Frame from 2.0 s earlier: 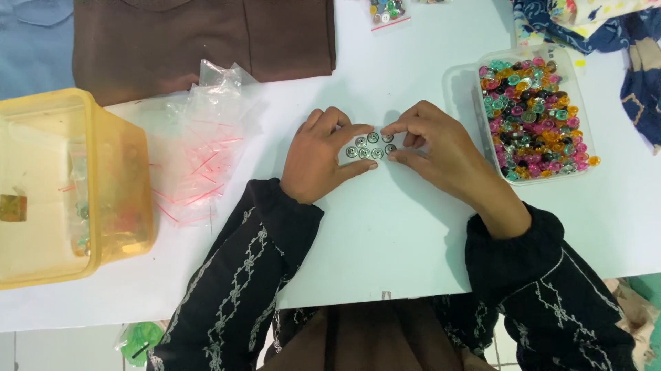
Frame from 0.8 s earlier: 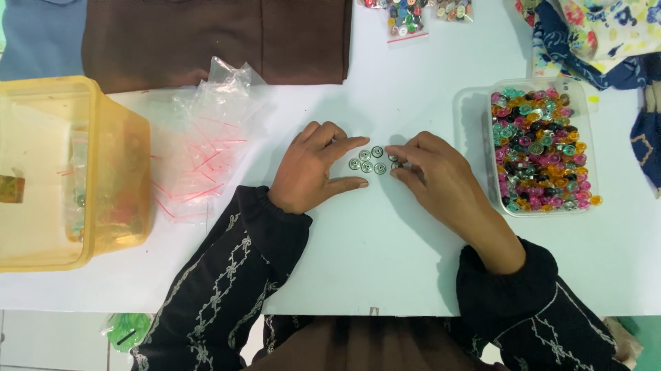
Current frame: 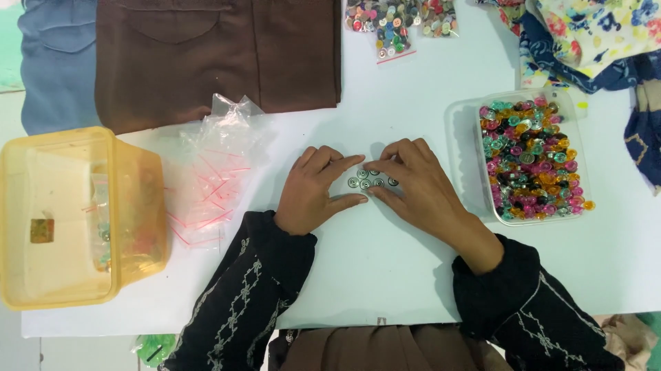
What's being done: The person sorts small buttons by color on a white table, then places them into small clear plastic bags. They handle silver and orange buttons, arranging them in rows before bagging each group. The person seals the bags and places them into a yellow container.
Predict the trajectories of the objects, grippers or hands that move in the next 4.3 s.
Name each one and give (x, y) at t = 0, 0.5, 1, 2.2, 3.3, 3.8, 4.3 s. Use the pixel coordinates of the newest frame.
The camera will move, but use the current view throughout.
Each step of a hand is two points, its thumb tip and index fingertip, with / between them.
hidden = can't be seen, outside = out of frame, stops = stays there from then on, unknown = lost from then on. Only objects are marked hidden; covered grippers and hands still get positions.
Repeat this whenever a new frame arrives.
left hand: (363, 194)/(361, 158) (355, 186)/(350, 166) (362, 186)/(356, 168) (364, 186)/(363, 172) (361, 188)/(357, 165) (368, 187)/(362, 158) (368, 184)/(363, 163)
right hand: (371, 187)/(370, 167) (363, 190)/(364, 170) (390, 179)/(390, 170) (382, 183)/(381, 177) (386, 178)/(384, 171) (385, 181)/(386, 166) (382, 182)/(379, 162)

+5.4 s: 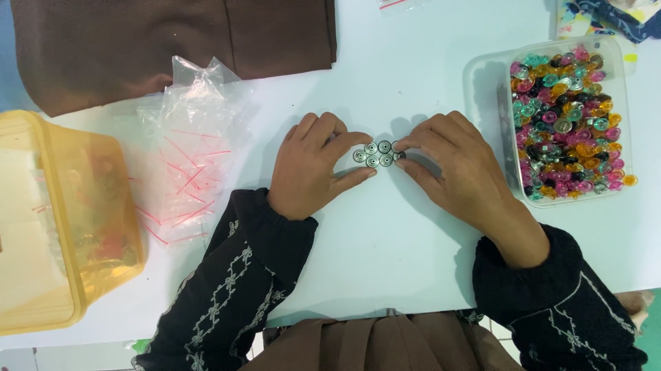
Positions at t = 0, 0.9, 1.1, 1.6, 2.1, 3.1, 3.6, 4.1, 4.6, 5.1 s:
small clear zip bag: hidden hidden hidden hidden hidden (176, 125) (205, 134) (366, 125) (323, 150) (331, 160)
left hand: (371, 167)/(366, 139) (369, 166)/(366, 139) (368, 167)/(365, 138) (369, 165)/(365, 140) (364, 172)/(358, 145) (209, 150)/(151, 111) (226, 166)/(75, 123) (364, 186)/(316, 107) (319, 151)/(329, 139) (323, 147)/(331, 142)
right hand: (400, 155)/(397, 146) (401, 156)/(398, 136) (400, 155)/(396, 134) (399, 155)/(397, 135) (401, 159)/(391, 133) (190, 130)/(166, 105) (238, 128)/(223, 79) (374, 141)/(395, 103) (359, 160)/(372, 122) (356, 159)/(360, 131)

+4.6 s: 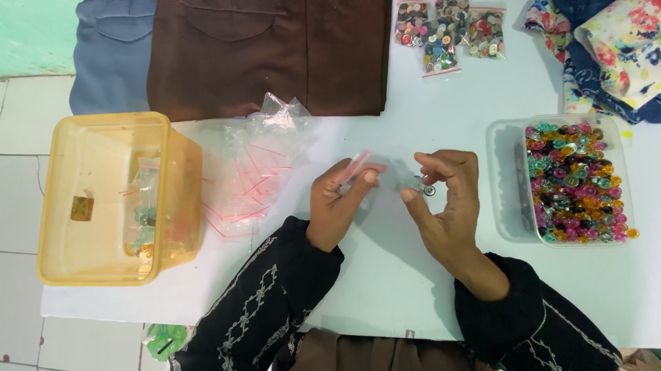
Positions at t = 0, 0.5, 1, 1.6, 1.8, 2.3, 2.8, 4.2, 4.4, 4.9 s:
small clear zip bag: (374, 173) (379, 182) (384, 183) (378, 192) (368, 191) (370, 191) (372, 183) (366, 172) (362, 171) (380, 179)
left hand: (371, 174)/(379, 165) (376, 170)/(382, 167) (383, 180)/(375, 175) (388, 186)/(377, 183) (389, 193)/(377, 180) (391, 194)/(388, 169) (389, 189)/(384, 159) (385, 177)/(374, 151) (382, 177)/(372, 151) (395, 191)/(386, 159)
right hand: (405, 182)/(418, 155) (399, 184)/(405, 162) (393, 189)/(390, 174) (380, 201)/(378, 189) (374, 204)/(379, 200) (376, 202)/(375, 197) (383, 196)/(379, 189) (392, 196)/(395, 167) (423, 203)/(419, 166) (430, 184)/(429, 173)

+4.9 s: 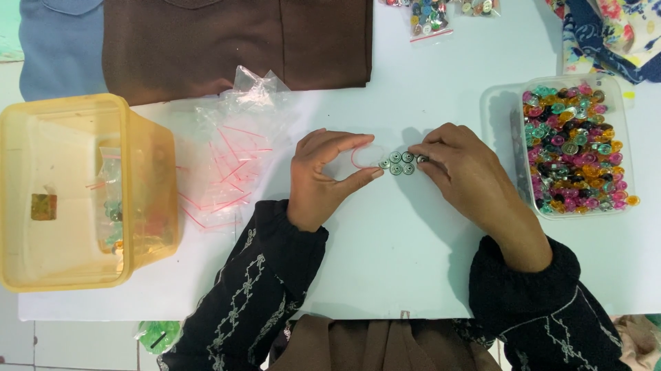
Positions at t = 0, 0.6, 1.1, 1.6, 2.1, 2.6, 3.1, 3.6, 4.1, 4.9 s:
small clear zip bag: (364, 158) (370, 161) (371, 162) (369, 168) (354, 155) (355, 157) (372, 169) (356, 156) (367, 162) (355, 154)
round silver button: (421, 159) hidden hidden (395, 155) hidden hidden hidden hidden hidden hidden
round silver button: (422, 163) hidden hidden (390, 167) hidden hidden hidden hidden hidden hidden
left hand: (380, 170)/(369, 136) (384, 174)/(377, 140) (385, 176)/(378, 142) (391, 180)/(384, 143) (379, 165)/(367, 133) (383, 168)/(369, 135) (396, 183)/(387, 145) (382, 167)/(370, 135) (388, 174)/(377, 139) (380, 163)/(366, 130)
right hand: (418, 160)/(416, 149) (417, 154)/(414, 150) (419, 150)/(418, 145) (396, 164)/(396, 163) (411, 154)/(408, 139) (407, 163)/(401, 159) (411, 159)/(408, 161) (418, 165)/(412, 156) (413, 159)/(407, 153) (398, 167)/(391, 154)

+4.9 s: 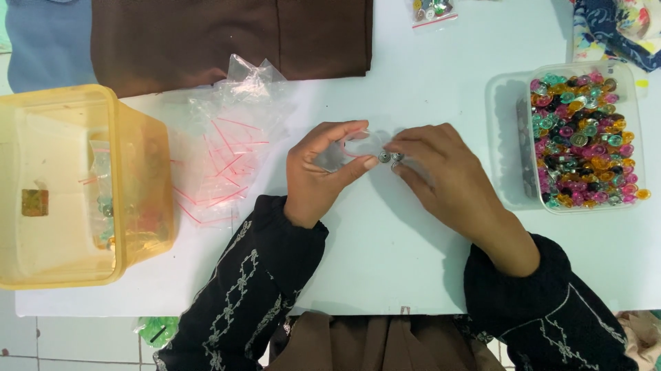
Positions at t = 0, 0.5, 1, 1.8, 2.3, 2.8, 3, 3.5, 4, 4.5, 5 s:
small clear zip bag: (353, 148) (353, 149) (368, 156) (370, 160) (355, 151) (377, 169) (377, 169) (377, 178) (375, 138) (376, 135) (387, 143)
round silver button: (385, 157) (396, 154) (408, 151) hidden hidden hidden hidden hidden hidden hidden hidden
round silver button: (397, 158) (401, 163) (407, 168) (407, 168) (410, 165) (413, 161) (379, 165) hidden hidden hidden hidden
left hand: (379, 158)/(364, 124) (377, 158)/(363, 122) (389, 170)/(377, 133) (382, 170)/(383, 141) (373, 160)/(370, 129) (395, 186)/(392, 147) (396, 185)/(393, 148) (379, 170)/(401, 145) (389, 172)/(382, 152) (390, 175)/(380, 130) (387, 171)/(380, 148)
right hand: (398, 162)/(391, 149) (398, 172)/(389, 168) (413, 147)/(410, 148) (412, 153)/(405, 134) (405, 167)/(400, 167) (415, 167)/(421, 162) (407, 167)/(408, 165) (378, 194)/(376, 185) (391, 176)/(392, 145) (397, 167)/(401, 138) (394, 168)/(395, 164)

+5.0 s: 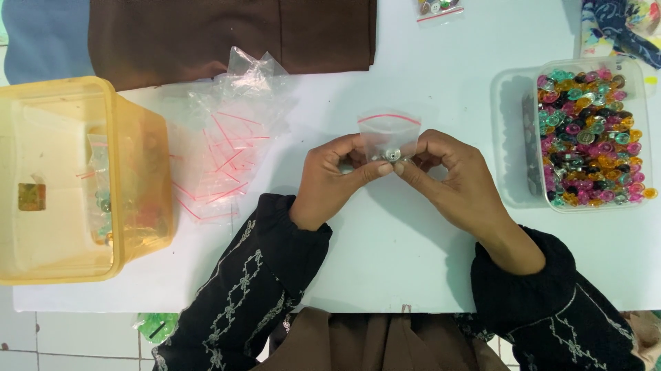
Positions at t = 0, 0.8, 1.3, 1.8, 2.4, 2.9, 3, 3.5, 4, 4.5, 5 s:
small clear zip bag: (389, 140) (386, 140) (385, 148) (386, 165) (382, 178) (386, 177) (392, 164) (387, 132) (386, 138) (391, 146) (395, 154)
left hand: (389, 168)/(383, 145) (394, 168)/(386, 162) (383, 156)/(384, 151) (393, 158)/(393, 148) (387, 156)/(386, 157) (391, 161)/(394, 153) (394, 169)/(394, 147) (359, 133)/(358, 123) (366, 140)/(361, 113) (372, 143)/(372, 120) (365, 141)/(365, 113)
right hand: (397, 165)/(398, 162) (399, 160)/(399, 167) (394, 166)/(396, 170) (407, 146)/(404, 157) (400, 154)/(401, 164) (401, 157)/(400, 160) (410, 148)/(407, 154) (415, 145)/(410, 148) (406, 149)/(403, 162) (403, 152)/(403, 165) (397, 162)/(394, 164)

